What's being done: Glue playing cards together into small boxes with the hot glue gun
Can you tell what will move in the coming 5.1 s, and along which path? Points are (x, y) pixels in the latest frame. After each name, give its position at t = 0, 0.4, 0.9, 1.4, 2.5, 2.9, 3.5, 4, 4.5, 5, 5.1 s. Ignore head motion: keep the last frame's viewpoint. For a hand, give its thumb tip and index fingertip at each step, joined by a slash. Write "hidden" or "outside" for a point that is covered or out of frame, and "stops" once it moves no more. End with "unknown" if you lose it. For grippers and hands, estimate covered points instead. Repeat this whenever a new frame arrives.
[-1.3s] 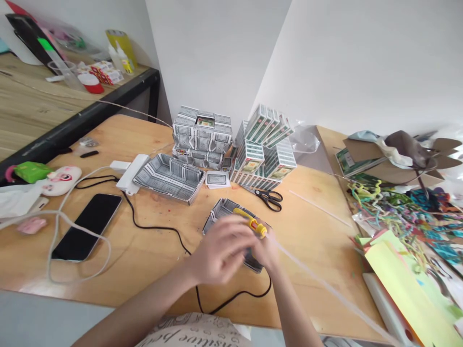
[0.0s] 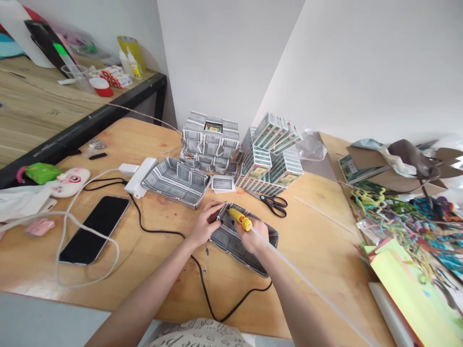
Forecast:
yellow hot glue gun: (241, 219) (242, 219) (245, 216) (259, 209) (286, 236) stops
left hand: (219, 223)/(227, 205) (217, 224)/(226, 205) (217, 223)/(228, 207) (218, 223)/(228, 209) (221, 220)/(228, 208) (226, 212)/(233, 205) (225, 212)/(235, 206) (228, 212)/(236, 209) (229, 214)/(232, 213) stops
right hand: (238, 223)/(242, 232) (239, 223)/(244, 233) (240, 222)/(247, 232) (251, 213)/(254, 222) (285, 225)/(283, 229) (245, 213)/(237, 209) (246, 214)/(237, 210) (238, 210)/(235, 212) (238, 209)/(236, 211) stops

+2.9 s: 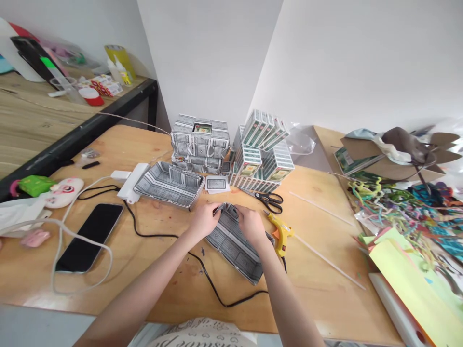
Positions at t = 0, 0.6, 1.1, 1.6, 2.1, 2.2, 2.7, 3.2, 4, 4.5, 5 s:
tray-shaped playing card box: (239, 242) (239, 242) (240, 243) (239, 243) (240, 244) (240, 245) (240, 245) (241, 244) (240, 241) (226, 225) (235, 229)
left hand: (220, 212)/(226, 205) (219, 212)/(229, 205) (221, 212)/(230, 208) (222, 213)/(226, 212) (223, 212)/(226, 211) (223, 212)/(227, 211) (221, 212)/(225, 213) (221, 213)/(225, 214) (225, 209)/(230, 212) (196, 226)/(201, 226) (217, 230)/(217, 227)
right hand: (239, 212)/(231, 208) (240, 213)/(231, 210) (232, 209)/(230, 211) (232, 208)/(231, 210) (233, 207)/(230, 207) (232, 207)/(229, 207) (231, 207)/(229, 207) (232, 208)/(229, 209) (276, 225)/(274, 223) (277, 218)/(269, 216) (254, 227)/(249, 219)

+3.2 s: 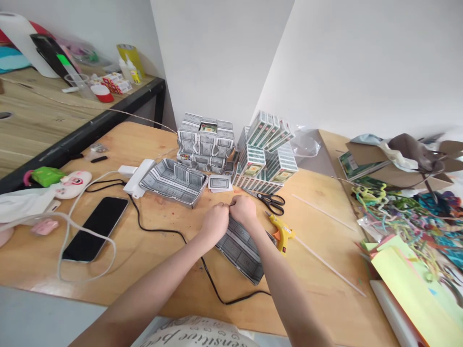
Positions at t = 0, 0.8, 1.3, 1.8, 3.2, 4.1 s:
tray-shaped playing card box: (242, 244) (241, 241) (228, 224) (237, 228) (244, 228) (237, 227)
left hand: (223, 212)/(227, 214) (227, 208)/(232, 211) (199, 223)/(203, 223) (219, 228)/(219, 225) (225, 234)/(230, 204) (223, 236)/(227, 214)
right hand: (234, 208)/(232, 208) (277, 227)/(276, 224) (279, 220)/(271, 217) (256, 227)/(251, 219) (268, 236)/(264, 220) (262, 223)/(256, 217)

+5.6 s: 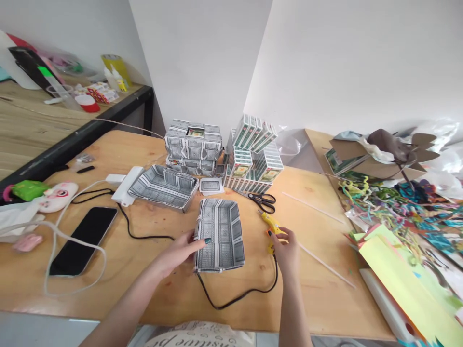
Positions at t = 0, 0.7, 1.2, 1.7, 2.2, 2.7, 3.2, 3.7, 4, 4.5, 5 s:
tray-shaped playing card box: (220, 235) (213, 233) (212, 236) (206, 215) (216, 209) (215, 206) (214, 206) (216, 209) (216, 210) (209, 207) (208, 204)
single playing card: hidden hidden hidden (233, 185) (245, 238) (243, 250) (238, 246) (237, 253) (236, 254) stops
left hand: (208, 241)/(210, 234) (198, 243)/(201, 226) (198, 244)/(202, 227) (187, 217)/(194, 220) (203, 217)/(207, 211) (205, 220)/(195, 203) (203, 222)/(190, 202) (205, 230)/(192, 206) (203, 233)/(192, 207) (195, 230)/(186, 209) (193, 226)/(185, 206)
right hand: (270, 232)/(278, 229) (210, 191)/(208, 191) unknown

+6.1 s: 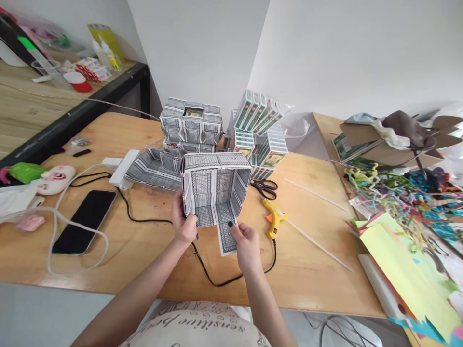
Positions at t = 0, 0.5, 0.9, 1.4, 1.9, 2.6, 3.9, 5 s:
tray-shaped playing card box: (215, 189) (223, 190) (220, 195) (218, 194) (218, 193) (218, 192) (217, 192) (225, 217)
left hand: (195, 213)/(187, 188) (200, 214)/(189, 184) (220, 234)/(233, 228) (220, 225)/(226, 226) (219, 229)/(235, 223) (224, 220)/(230, 225) (223, 218)/(225, 223) (218, 203)/(222, 202)
right hand: (232, 223)/(227, 230) (233, 224)/(232, 230) (233, 225)/(233, 230) (232, 225)/(231, 228) (231, 222)/(230, 227) (234, 223)/(233, 229) (236, 219)/(232, 221) (226, 244)/(255, 194)

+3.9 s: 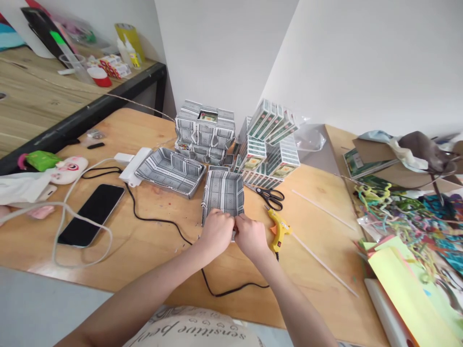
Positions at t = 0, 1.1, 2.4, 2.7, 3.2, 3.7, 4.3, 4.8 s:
tray-shaped playing card box: (224, 198) (234, 228) (230, 231) stops
left hand: (228, 226)/(230, 231) (228, 213)/(231, 211) (207, 212)/(210, 204) (208, 210)/(210, 205) (208, 211)/(209, 201) (205, 209)/(208, 201) (206, 209)/(211, 204) (206, 209)/(209, 206)
right hand: (241, 228)/(237, 230) (232, 256)/(267, 207) (204, 242)/(211, 205) (203, 243)/(210, 206) (202, 242)/(211, 205) (203, 229)/(207, 206) (203, 222)/(207, 202) (201, 218)/(211, 200)

